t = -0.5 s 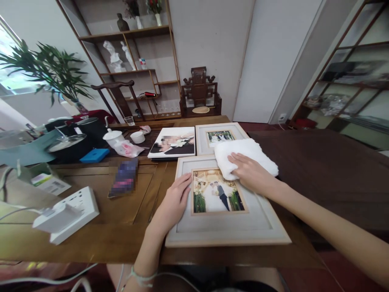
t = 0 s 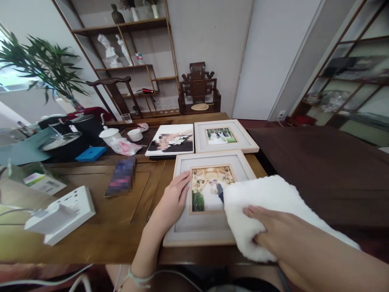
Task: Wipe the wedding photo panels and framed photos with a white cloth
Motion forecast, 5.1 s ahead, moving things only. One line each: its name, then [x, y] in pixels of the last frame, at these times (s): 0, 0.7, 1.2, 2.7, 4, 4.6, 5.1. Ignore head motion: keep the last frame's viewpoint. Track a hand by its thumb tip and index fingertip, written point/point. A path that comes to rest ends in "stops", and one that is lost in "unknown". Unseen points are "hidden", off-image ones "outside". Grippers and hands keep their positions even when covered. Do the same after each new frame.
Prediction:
white cloth: [270, 213] [243, 167] [240, 162] hidden [250, 189] [214, 158] [253, 134]
right hand: [275, 245]/[251, 244] [237, 189]/[226, 186] [239, 182]/[221, 177] unknown

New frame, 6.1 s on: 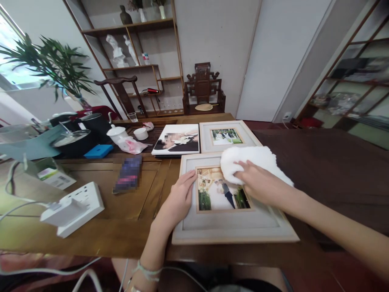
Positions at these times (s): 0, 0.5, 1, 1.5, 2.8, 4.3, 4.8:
white cloth: [253, 165] [275, 209] [253, 159] [269, 217] [237, 164] [211, 194] hidden
left hand: [192, 185]/[200, 176] [192, 185]/[200, 176] [193, 185]/[200, 176] [192, 185]/[199, 176] [193, 185]/[200, 176] [172, 176]/[171, 170] [188, 180]/[173, 168]
right hand: [249, 182]/[238, 182] [274, 247]/[252, 235] [247, 176]/[233, 170] [243, 248]/[244, 247] [233, 184]/[216, 176] [226, 221]/[214, 227] unknown

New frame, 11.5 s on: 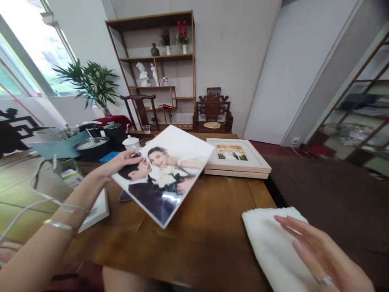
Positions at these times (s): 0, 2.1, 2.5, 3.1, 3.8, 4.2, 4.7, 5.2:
white cloth: [280, 243] [295, 244] [281, 236] [271, 227] [270, 224] [272, 226] [303, 214] [251, 196]
white wedding portrait panel: [165, 172] [191, 229] [207, 231] [219, 217] stops
left hand: [146, 159]/[144, 158] [166, 205]/[164, 201] [179, 207]/[180, 200] [192, 199]/[193, 196] [195, 211]/[185, 195] [195, 210]/[200, 197] stops

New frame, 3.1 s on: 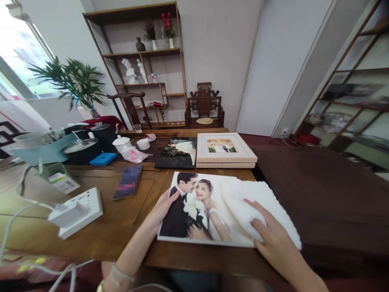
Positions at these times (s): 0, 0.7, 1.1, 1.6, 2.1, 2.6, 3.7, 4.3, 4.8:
white cloth: [258, 211] [257, 207] [257, 209] [280, 196] [238, 184] [244, 204] [233, 207] [234, 204] [233, 180]
left hand: [183, 191]/[184, 188] [186, 202]/[176, 189] [185, 201]/[191, 189] [185, 202]/[188, 187] stops
right hand: [264, 234]/[250, 231] [264, 231]/[249, 226] [263, 229]/[250, 228] [279, 213]/[272, 214] [240, 200]/[226, 197] [252, 230]/[233, 229] [247, 232]/[226, 230] [240, 229]/[224, 228] [231, 195]/[218, 190]

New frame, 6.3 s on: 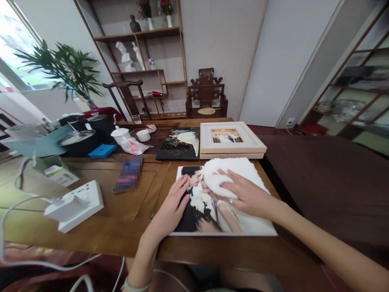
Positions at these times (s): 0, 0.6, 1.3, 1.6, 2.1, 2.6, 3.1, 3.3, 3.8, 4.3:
white cloth: [234, 178] [234, 216] [232, 223] [225, 203] [224, 201] [222, 171] [217, 167] [244, 175] [249, 218] [246, 177]
right hand: [231, 196]/[217, 192] [238, 254]/[223, 252] [220, 256]/[223, 263] [233, 234]/[211, 228] [211, 235]/[199, 234] [218, 188]/[210, 186] [214, 181]/[207, 177] [245, 188]/[233, 179] [257, 250]/[242, 254] [249, 194]/[235, 191]

